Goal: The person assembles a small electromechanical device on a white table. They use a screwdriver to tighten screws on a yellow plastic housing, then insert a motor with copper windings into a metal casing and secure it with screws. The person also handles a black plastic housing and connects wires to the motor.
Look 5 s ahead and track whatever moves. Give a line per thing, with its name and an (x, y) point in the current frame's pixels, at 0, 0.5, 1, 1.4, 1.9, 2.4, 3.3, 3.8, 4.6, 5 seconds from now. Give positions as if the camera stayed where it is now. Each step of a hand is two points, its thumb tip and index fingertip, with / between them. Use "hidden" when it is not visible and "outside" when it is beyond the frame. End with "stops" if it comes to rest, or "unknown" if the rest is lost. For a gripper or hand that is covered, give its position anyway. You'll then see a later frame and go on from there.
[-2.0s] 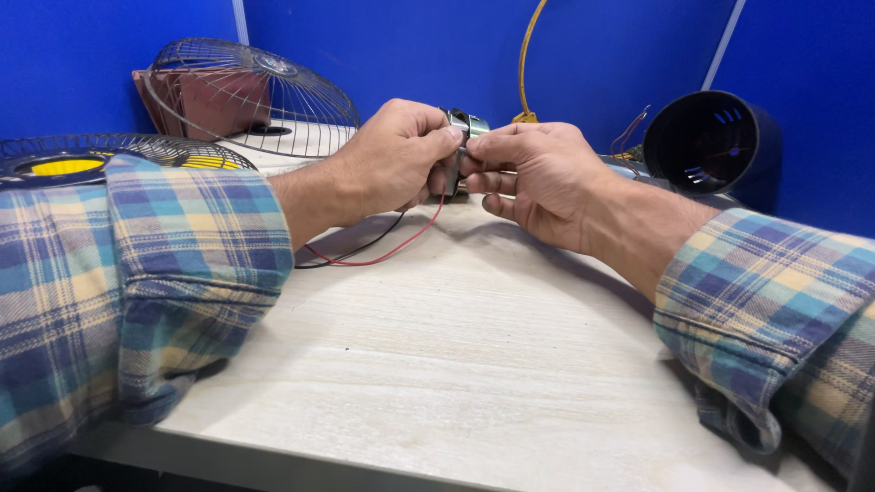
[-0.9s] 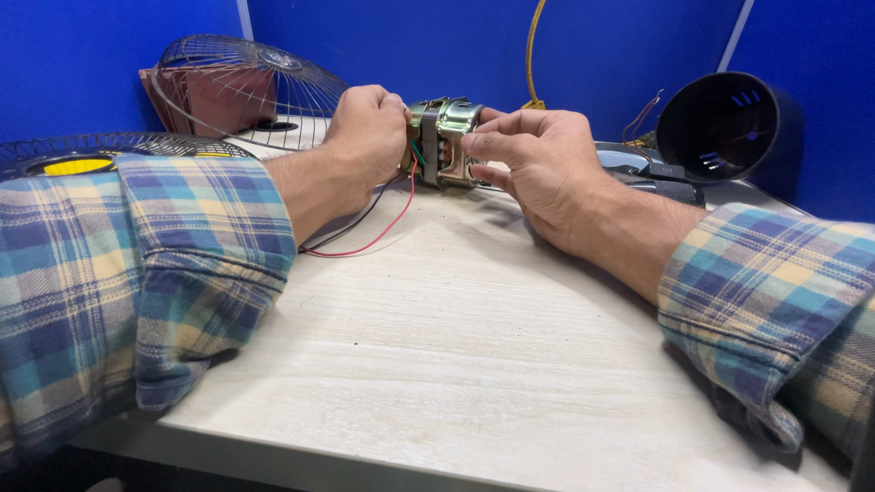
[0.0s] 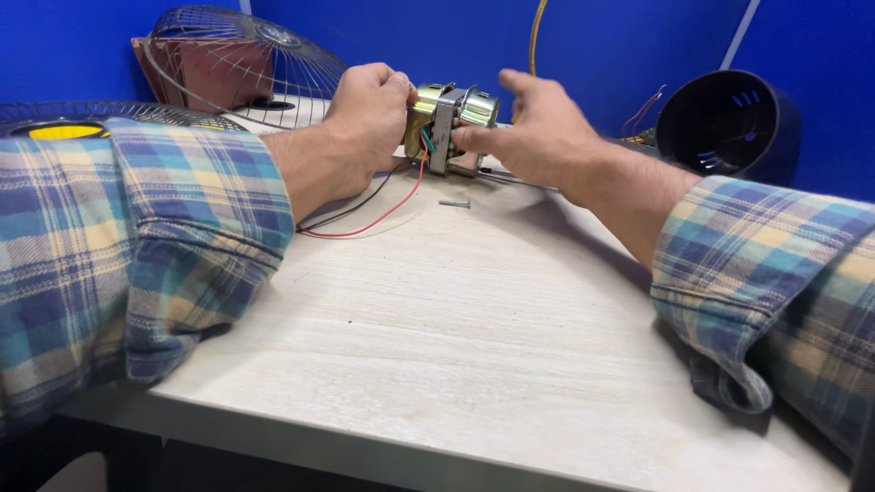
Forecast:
metal fan motor with wires: (450, 130) (449, 130) (449, 116) (455, 129) (452, 134) (455, 140) (451, 148) stops
small silver screw: (455, 204) (455, 204) (455, 204) (455, 204) (455, 204) (455, 216) (459, 153) (461, 119) (458, 121) hidden
left hand: (404, 74)/(420, 102) (405, 76)/(420, 103) (412, 63)/(420, 94) (420, 64)/(430, 88) (410, 78)/(422, 104) (409, 91)/(419, 117) (421, 103)/(421, 116) stops
right hand: (460, 138)/(501, 82) (449, 154)/(465, 79) (443, 147)/(460, 65) (440, 162)/(460, 73) (455, 144)/(476, 50) (460, 219)/(462, 217) (480, 117)/(475, 121) (469, 118)/(466, 114) (476, 120)/(469, 113) (473, 120)/(477, 116)

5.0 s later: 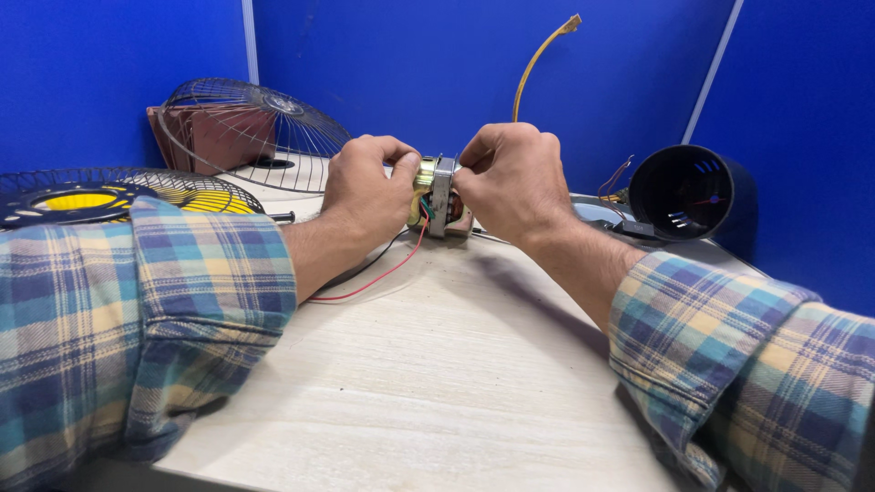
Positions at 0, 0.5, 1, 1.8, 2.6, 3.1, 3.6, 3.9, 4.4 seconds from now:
black-handled screwdriver: (508, 248) (508, 248) (508, 248) (508, 248) (508, 248) (508, 248) (508, 248) (572, 250) (568, 206)
left hand: (414, 156)/(415, 166) (418, 156)/(418, 166) (426, 172)/(422, 170) (415, 162)/(408, 161) (421, 171)/(416, 158) (422, 157)/(411, 152) (437, 180)/(426, 171) (423, 183)/(417, 174) (445, 176)/(423, 160)
right hand: (462, 173)/(466, 168) (463, 170)/(461, 163) (459, 168)/(458, 163) (451, 170)/(459, 166) (454, 170)/(459, 168) (458, 168)/(463, 168) (536, 220)/(547, 211) (574, 266)/(558, 240) (559, 194)/(556, 183)

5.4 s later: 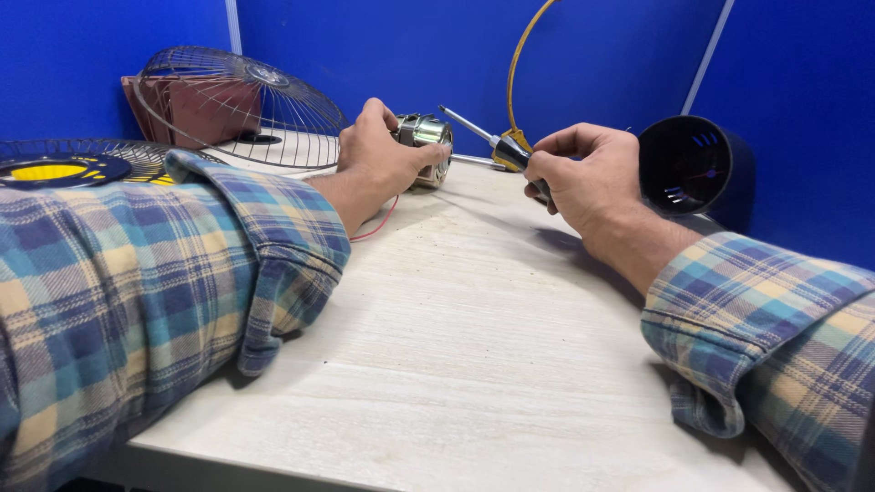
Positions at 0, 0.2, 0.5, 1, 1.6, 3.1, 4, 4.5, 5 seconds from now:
right hand: (533, 170)/(534, 157) (537, 164)/(543, 148) (539, 161)/(547, 145) (549, 158)/(556, 149) (549, 157)/(552, 155) (540, 161)/(545, 145) (544, 163)/(548, 149) (555, 154)/(547, 164) (557, 151)/(552, 161)

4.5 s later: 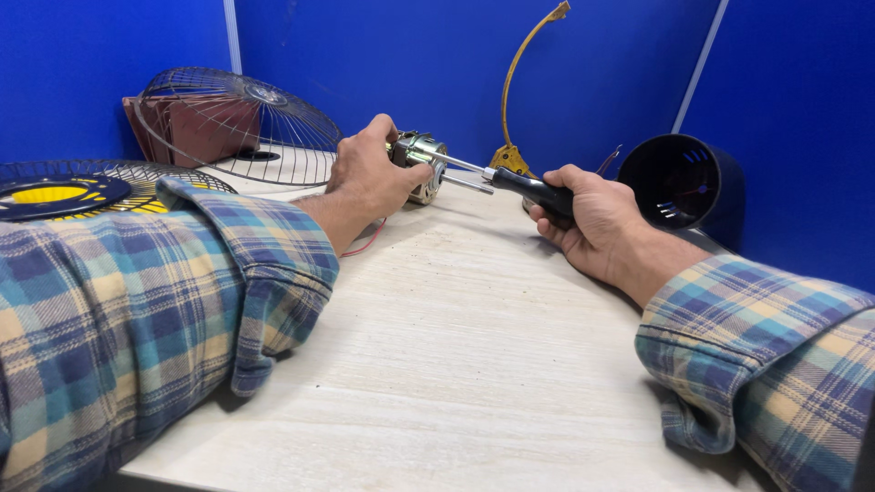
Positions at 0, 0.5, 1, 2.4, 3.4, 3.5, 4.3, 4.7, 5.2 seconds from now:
right hand: (549, 176)/(541, 185) (550, 173)/(546, 182) (554, 180)/(554, 179) (562, 165)/(549, 181) (555, 181)/(556, 167) (556, 163)/(551, 172) (550, 168)/(549, 173) (554, 165)/(553, 172) (547, 181)/(545, 176)

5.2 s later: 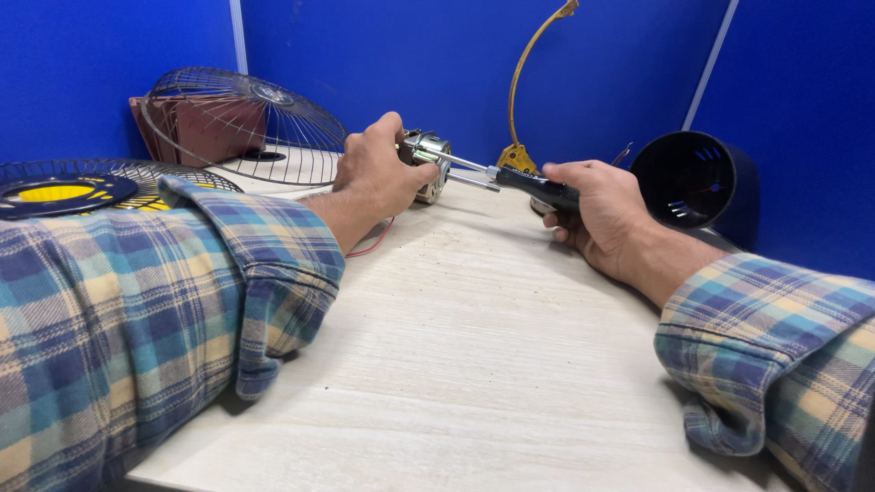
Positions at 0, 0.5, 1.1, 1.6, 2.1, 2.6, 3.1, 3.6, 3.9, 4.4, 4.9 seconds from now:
left hand: (431, 168)/(407, 150) (434, 172)/(405, 150) (434, 173)/(407, 145) (434, 172)/(403, 147) (430, 173)/(404, 146) (431, 170)/(403, 146) (431, 170)/(403, 146) (428, 164)/(397, 144) (427, 168)/(396, 147) (427, 174)/(397, 150) (423, 172)/(389, 142)
right hand: (556, 177)/(554, 172) (560, 167)/(555, 179) (563, 180)/(566, 168) (559, 177)/(565, 168) (563, 163)/(576, 161) (566, 174)/(580, 155) (564, 160)/(563, 161) (551, 161)/(542, 175) (546, 182)/(565, 155) (555, 159)/(551, 180) (531, 171)/(535, 169)

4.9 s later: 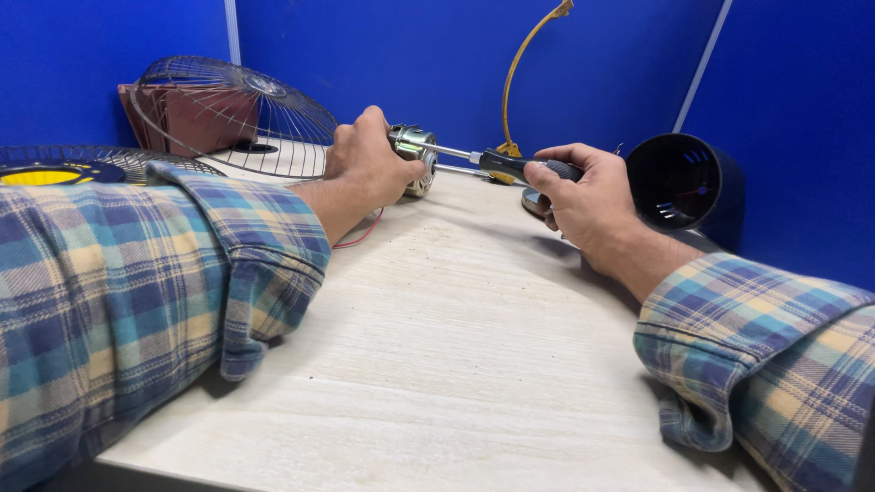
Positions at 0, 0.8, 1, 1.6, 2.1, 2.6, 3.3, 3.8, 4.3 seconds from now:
black-handled screwdriver: (498, 163) (496, 167) (492, 158) (488, 164) (492, 185) (491, 175) (489, 162) (490, 179) (492, 177)
right hand: (527, 170)/(532, 168) (522, 178)/(536, 162) (516, 164)/(530, 154) (503, 184)/(510, 169) (507, 177)/(513, 195) (501, 180)/(510, 189) (508, 174)/(504, 164) (504, 181)/(504, 185) (502, 194)/(503, 185)

